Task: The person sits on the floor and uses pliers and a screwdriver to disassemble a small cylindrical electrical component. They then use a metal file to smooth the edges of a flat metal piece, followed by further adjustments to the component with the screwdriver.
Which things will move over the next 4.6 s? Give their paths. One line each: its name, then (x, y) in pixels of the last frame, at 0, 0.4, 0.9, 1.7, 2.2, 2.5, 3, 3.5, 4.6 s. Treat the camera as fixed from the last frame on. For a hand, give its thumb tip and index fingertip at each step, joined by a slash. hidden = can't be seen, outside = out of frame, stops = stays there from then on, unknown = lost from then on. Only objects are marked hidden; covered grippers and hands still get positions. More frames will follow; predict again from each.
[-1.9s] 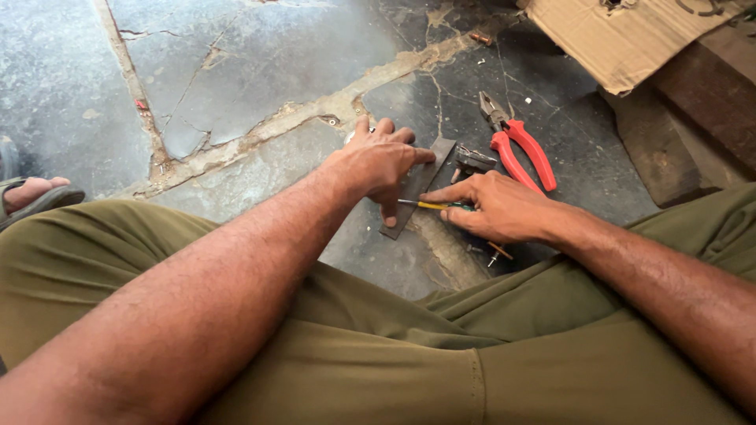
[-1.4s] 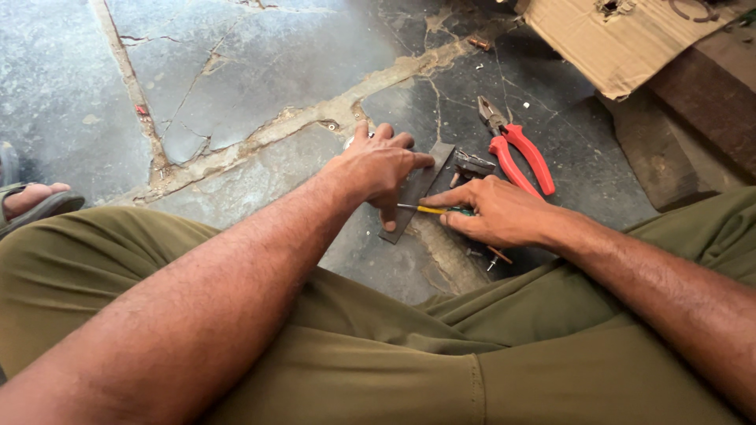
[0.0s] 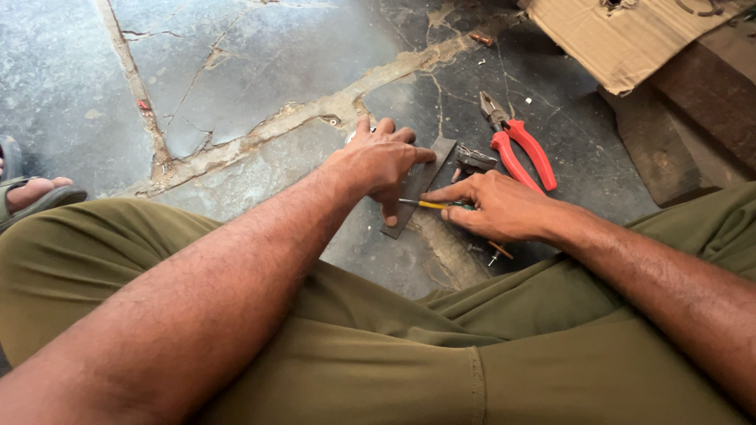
green and yellow screwdriver: (446, 207) (447, 206) (457, 190) (461, 188) (453, 198) (449, 200) (470, 178) (469, 177) (454, 204)
right hand: (449, 215)/(427, 198) (452, 209)/(434, 189) (448, 204)/(433, 183) (457, 203)/(439, 183) (453, 202)/(434, 180) (452, 205)/(433, 184) (458, 198)/(439, 179) (466, 203)/(443, 183) (464, 207)/(445, 188)

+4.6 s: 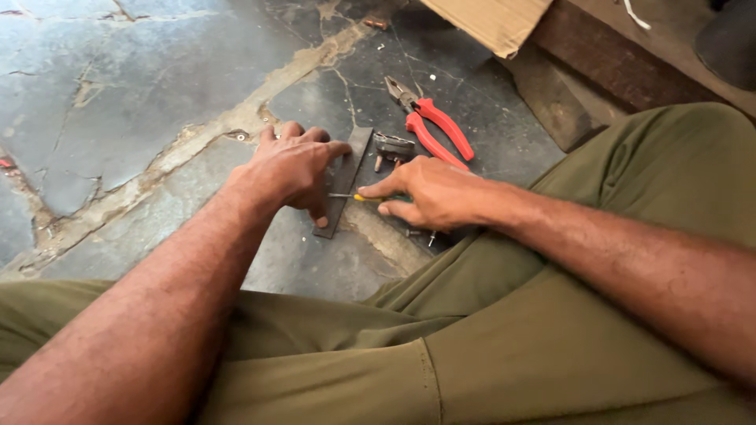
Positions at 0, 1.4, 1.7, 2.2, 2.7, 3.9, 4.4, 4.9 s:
green and yellow screwdriver: (378, 198) (376, 129) (377, 126) (380, 127) (375, 174) (333, 160) (348, 226) (345, 234)
red-handled pliers: (425, 118) (425, 118) (425, 118) (425, 118) (425, 118) (425, 118) (437, 125) (496, 108)
left hand: (318, 229)/(347, 151) (316, 85)/(321, 80) (316, 82)/(321, 78) (318, 86)/(330, 80) (309, 102)/(318, 101) (351, 160)/(355, 178) (358, 245)/(348, 249) (348, 241)/(345, 237)
right hand: (388, 199)/(366, 184) (385, 118)/(369, 135) (378, 129)/(373, 126) (377, 146)/(377, 123) (379, 181)/(359, 162) (394, 138)/(398, 92) (435, 142)/(460, 128) (496, 88)/(509, 78)

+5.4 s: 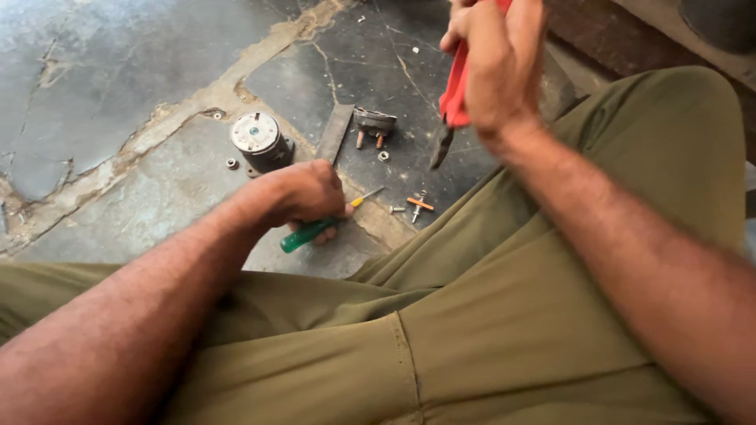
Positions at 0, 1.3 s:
red-handled pliers: (458, 83) (385, 123)
left hand: (348, 206)/(330, 224) (357, 199)/(347, 218)
right hand: (460, 11)/(456, 22) (382, 22)/(397, 50)

